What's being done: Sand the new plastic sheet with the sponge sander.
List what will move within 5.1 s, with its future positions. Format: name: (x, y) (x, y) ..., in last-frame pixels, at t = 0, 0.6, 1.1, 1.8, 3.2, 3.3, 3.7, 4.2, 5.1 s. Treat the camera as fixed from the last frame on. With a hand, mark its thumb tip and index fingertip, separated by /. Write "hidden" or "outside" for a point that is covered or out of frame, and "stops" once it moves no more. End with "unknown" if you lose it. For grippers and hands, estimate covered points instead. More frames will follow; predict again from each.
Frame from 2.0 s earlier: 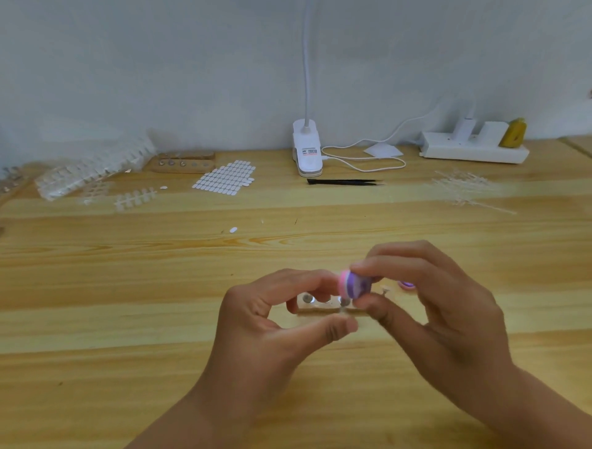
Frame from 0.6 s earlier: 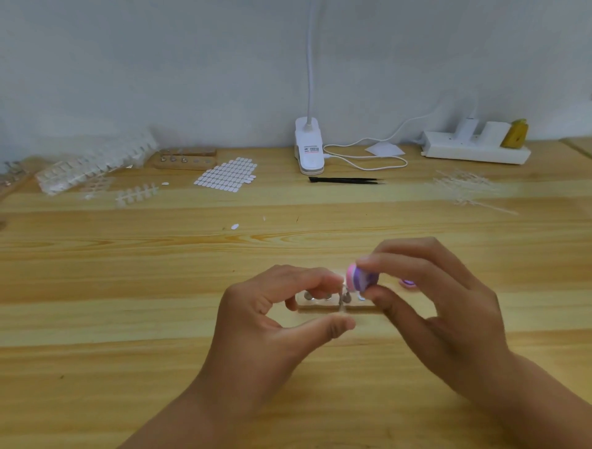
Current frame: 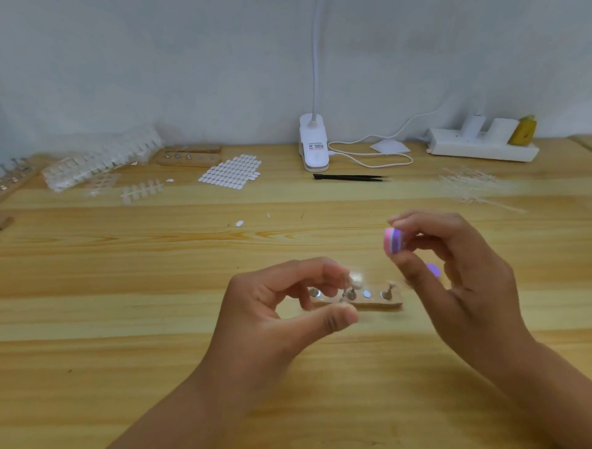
pink and purple sponge sander: (394, 241) (357, 278) (359, 285) (380, 265) (361, 276) (370, 271) (353, 291) (368, 271) (357, 294)
clear nail tip on metal peg: (344, 293) (342, 295) (348, 300) (352, 279) (343, 281) (345, 280) (335, 282) (340, 286) (342, 293)
left hand: (361, 316)/(351, 274) (358, 315)/(354, 273) (363, 319)/(357, 279) (343, 286)/(365, 270) (342, 292)/(354, 292) (340, 289)/(354, 293) (343, 288)/(358, 299) (337, 288)/(349, 311) (348, 292)/(351, 323)
right hand: (395, 253)/(402, 228) (366, 290)/(357, 258) (371, 280)/(363, 262) (375, 275)/(384, 265) (377, 274)/(366, 264) (384, 270)/(374, 258) (371, 284)/(358, 276) (382, 269)/(369, 258) (373, 287)/(359, 280)

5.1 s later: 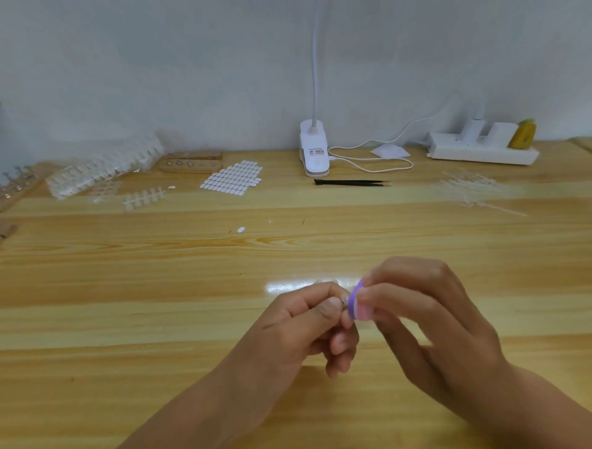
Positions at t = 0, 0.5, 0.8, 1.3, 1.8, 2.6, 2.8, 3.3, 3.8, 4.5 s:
pink and purple sponge sander: (359, 302) (361, 295) (394, 249) (417, 287) (431, 294) (462, 287) (462, 261) (413, 272) (426, 261) (406, 289)
clear nail tip on metal peg: (344, 302) (346, 300) (344, 289) (381, 289) (377, 293) (372, 300) stops
clear nail tip on metal peg: (392, 299) (392, 299) (392, 299) (397, 296) (391, 299) (411, 306) (395, 299) (390, 289) (398, 284) (394, 300)
left hand: (350, 300)/(353, 331) (342, 299)/(359, 333) (341, 290)/(354, 315) (384, 287)/(391, 292) (385, 293)/(388, 297) (404, 304)/(396, 284) (395, 311)/(385, 283) (402, 311)/(390, 279) (403, 303)/(400, 254) (407, 313)/(407, 293)
right hand: (375, 295)/(361, 288) (374, 291)/(364, 284) (404, 250)/(392, 243) (389, 301)/(385, 289) (397, 299)/(397, 296) (411, 298)/(401, 298) (445, 273)/(435, 255) (409, 279)/(412, 249) (422, 273)/(435, 242) (419, 279)/(415, 264)

